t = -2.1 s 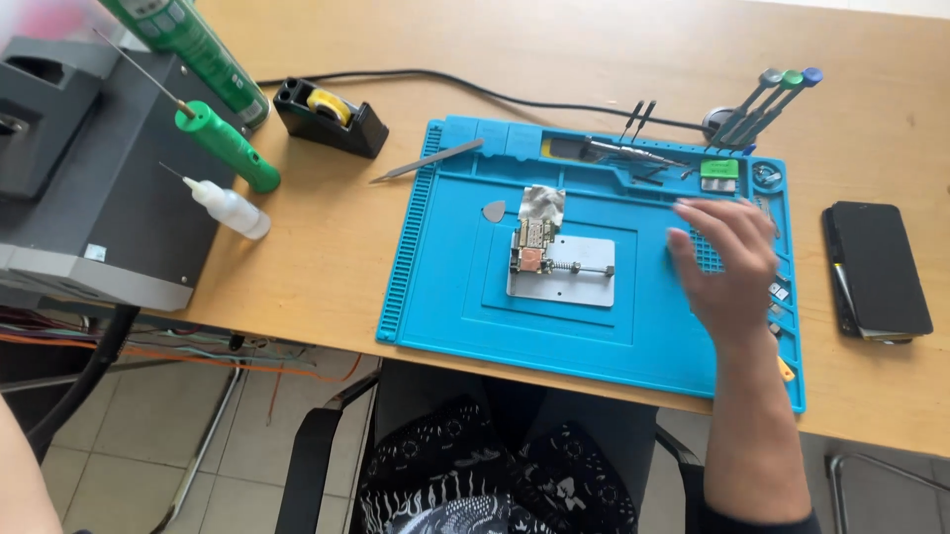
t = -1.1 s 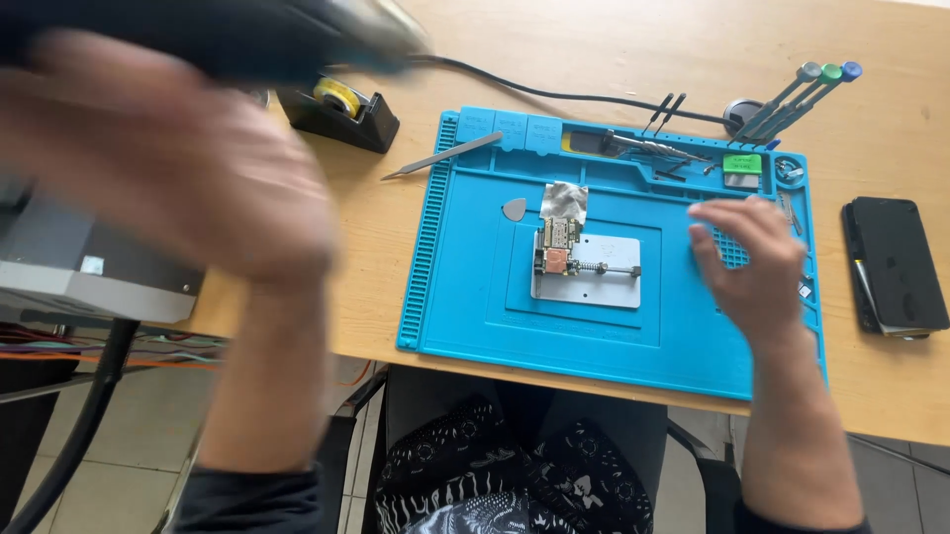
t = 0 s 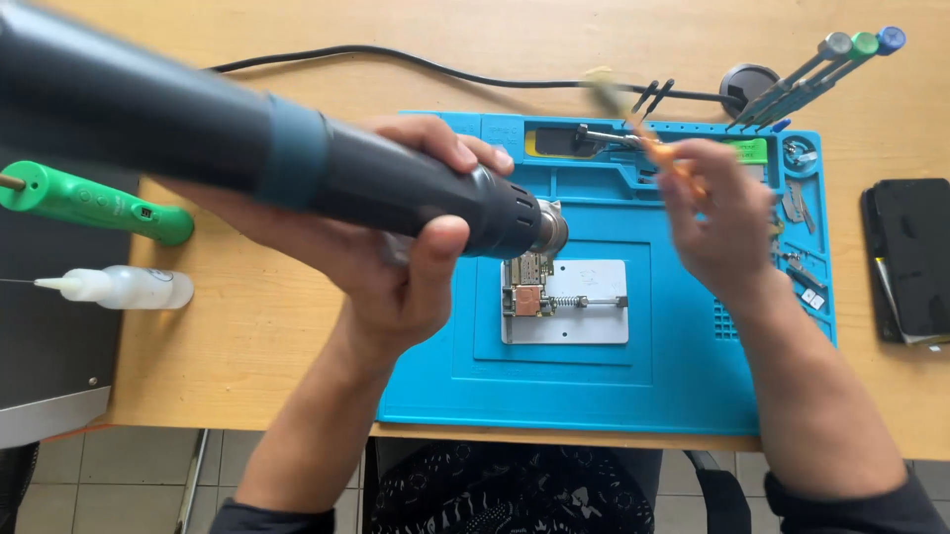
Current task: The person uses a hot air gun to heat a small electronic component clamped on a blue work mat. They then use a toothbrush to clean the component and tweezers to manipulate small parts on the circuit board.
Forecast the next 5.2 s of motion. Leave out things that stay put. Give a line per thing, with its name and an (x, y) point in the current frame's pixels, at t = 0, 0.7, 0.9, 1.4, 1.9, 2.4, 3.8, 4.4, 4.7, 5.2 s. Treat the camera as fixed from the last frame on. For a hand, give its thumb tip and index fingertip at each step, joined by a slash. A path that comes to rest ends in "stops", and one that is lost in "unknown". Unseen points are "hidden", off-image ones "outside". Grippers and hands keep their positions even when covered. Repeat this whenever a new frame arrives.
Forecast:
dark gray hot air gun: (297, 156) (424, 300) (420, 298) (405, 285) (429, 252) (406, 225) (399, 214) (410, 221) (453, 267) (447, 250)
orange toothbrush: (656, 150) (621, 202) (619, 206) (617, 213) (623, 204) (613, 253) (607, 299) (617, 249) (625, 242) (626, 241)
left hand: (451, 218)/(313, 148) (501, 309)/(493, 266) (497, 309)/(492, 264) (499, 302)/(489, 264) (498, 274)/(482, 231) (474, 258)/(324, 216) (464, 246)/(320, 195) (468, 250)/(337, 201) (505, 291)/(500, 250) (503, 284)/(481, 229)
right hand: (669, 179)/(680, 160) (639, 214)/(624, 190) (635, 218)/(624, 194) (630, 226)/(623, 203) (640, 212)/(637, 204) (620, 269)/(607, 291) (613, 313)/(598, 280) (625, 254)/(627, 244) (629, 251)/(631, 242) (631, 247)/(631, 241)

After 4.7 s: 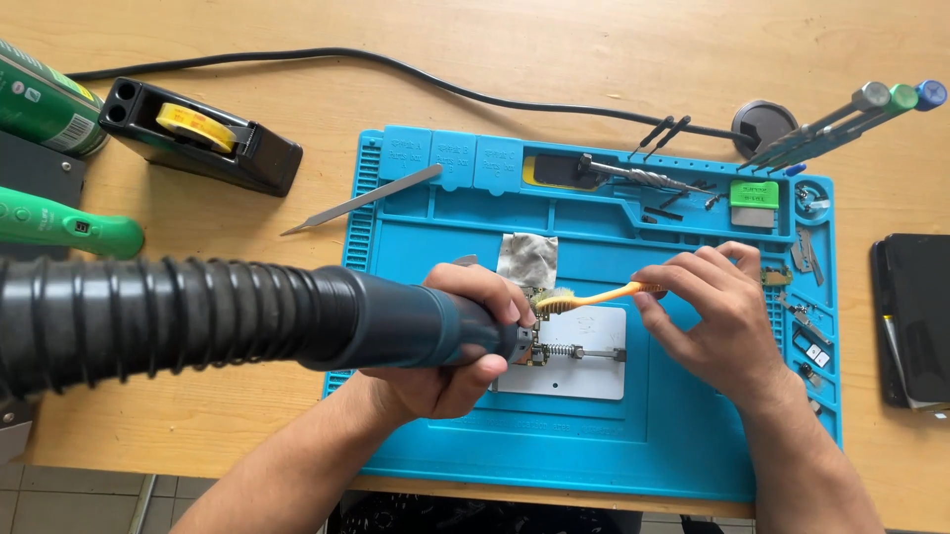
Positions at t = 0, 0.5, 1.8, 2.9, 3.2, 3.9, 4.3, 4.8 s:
dark gray hot air gun: (438, 326) (432, 311) (399, 285) (415, 283) (414, 281) (414, 282) (381, 342) (426, 371)
orange toothbrush: (629, 289) (631, 289) (637, 287) (636, 292) (632, 297) (626, 252) stops
metal tweezers: (365, 199) (365, 199) (365, 199) (365, 199) (365, 199) (365, 199) (365, 199) (305, 148)
left hand: (498, 362)/(494, 307) (496, 355)/(474, 288) (476, 325)/(337, 271) (501, 324)/(497, 274) (499, 330)/(493, 271) (497, 336)/(457, 261) (466, 378)/(465, 315) (482, 396)/(485, 342)
right hand: (632, 298)/(634, 288) (634, 293)/(634, 287) (633, 284)/(643, 287) (626, 295)/(654, 299) (622, 299)/(650, 303) (653, 259)/(635, 242) (537, 232)/(521, 203) (370, 159)/(354, 148)

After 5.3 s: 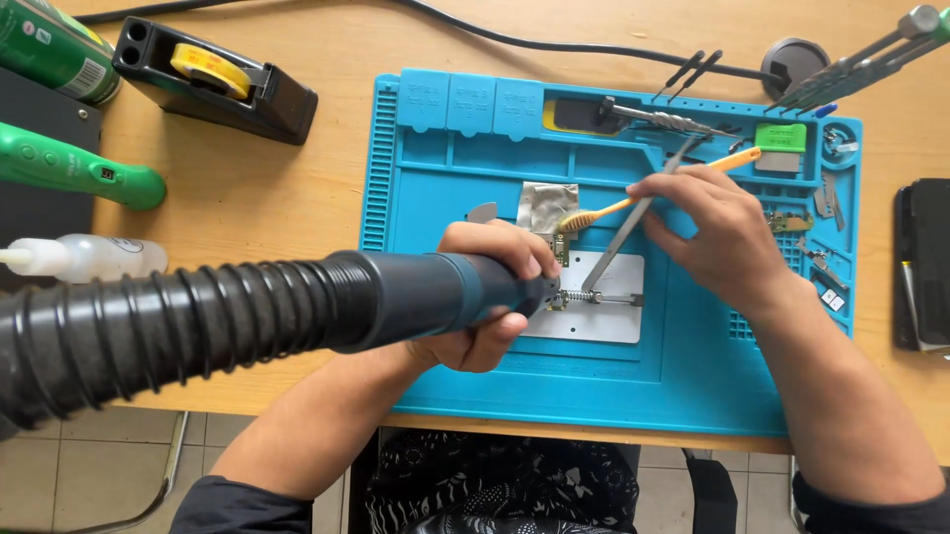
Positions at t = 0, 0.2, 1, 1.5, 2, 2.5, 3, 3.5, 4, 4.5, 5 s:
dark gray hot air gun: (460, 291) (445, 290) (449, 280) (463, 264) (432, 252) (433, 244) (429, 173) (454, 173) (457, 159) (414, 199) (416, 230)
orange toothbrush: (653, 191) (658, 153) (647, 132) stops
metal tweezers: (638, 212) (655, 169) (696, 272) (689, 271) (706, 259) (706, 257) (668, 255) (608, 316) (602, 330) (684, 212) (615, 278)
metal clamp holder with circuit board: (579, 295) (579, 295) (579, 295) (579, 295) (579, 295) (579, 295) (579, 295) (573, 319) (551, 326) (554, 299) (554, 299)
left hand: (521, 318)/(521, 263) (514, 309)/(511, 259) (523, 301)/(524, 248) (529, 295)/(526, 238) (522, 276)/(518, 223) (518, 280)/(522, 222) (502, 224)/(374, 165) (514, 236)/(492, 173) (526, 234)/(488, 152) (501, 251)/(522, 217) (496, 271)/(510, 226)
right hand: (642, 207)/(634, 189) (644, 160)/(642, 149) (638, 264)/(619, 248) (636, 257)/(622, 242) (639, 251)/(626, 242) (639, 253)/(626, 244) (637, 244)/(614, 242) (578, 319)/(586, 309) (562, 335)/(577, 312) (709, 251)/(683, 191) (591, 332)/(611, 298)

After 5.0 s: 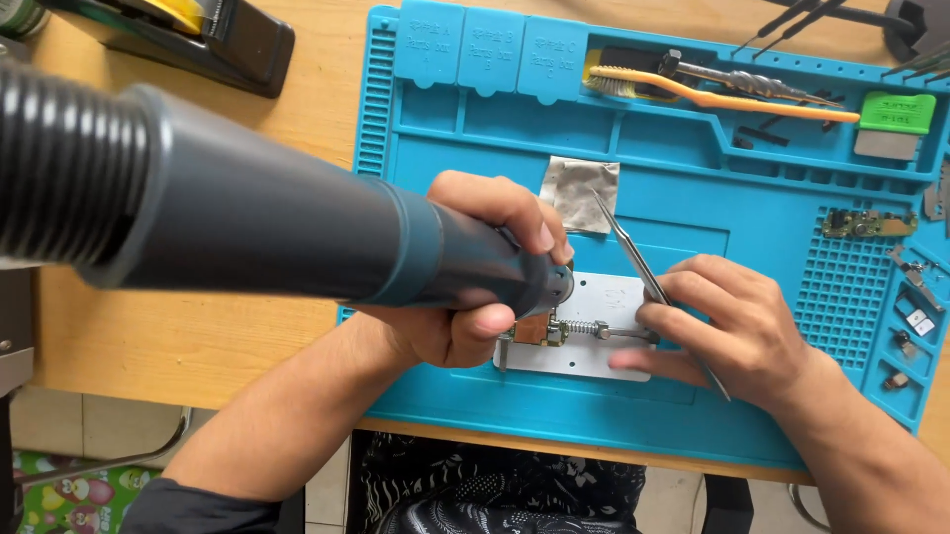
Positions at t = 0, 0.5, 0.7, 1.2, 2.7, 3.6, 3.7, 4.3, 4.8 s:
dark gray hot air gun: (404, 246) (429, 231) (420, 226) (424, 264) (405, 243) (440, 263) (432, 260) (419, 262) (423, 256)
metal tweezers: (658, 292) (805, 310) (804, 305) (779, 255) (739, 341) (738, 353) (736, 351) stops
left hand: (510, 317)/(534, 241) (520, 310)/(547, 243) (520, 302)/(549, 237) (529, 321)/(554, 242) (510, 310)/(525, 232) (529, 318)/(553, 244) (526, 315)/(545, 242) (521, 320)/(541, 244) (521, 313)/(534, 236)
right hand: (620, 353)/(649, 313) (764, 306)/(770, 288) (782, 306)/(774, 282) (696, 236)/(701, 221) (650, 308)/(648, 309) (646, 317)/(644, 314) (647, 317)/(642, 314) (641, 312)/(634, 311) (639, 315)/(633, 312)

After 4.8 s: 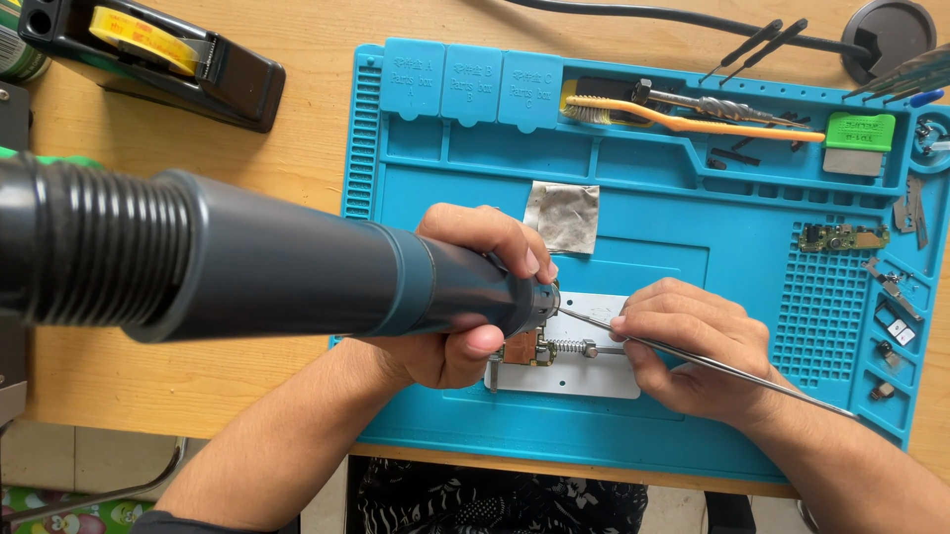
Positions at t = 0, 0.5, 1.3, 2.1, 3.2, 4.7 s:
dark gray hot air gun: (402, 280) (403, 273) (416, 288) (412, 285) (403, 279) (416, 296)
left hand: (498, 334)/(511, 258) (495, 329)/(512, 253) (500, 345)/(520, 271) (500, 343)/(520, 274) (496, 337)/(511, 267) (508, 353)/(517, 274)

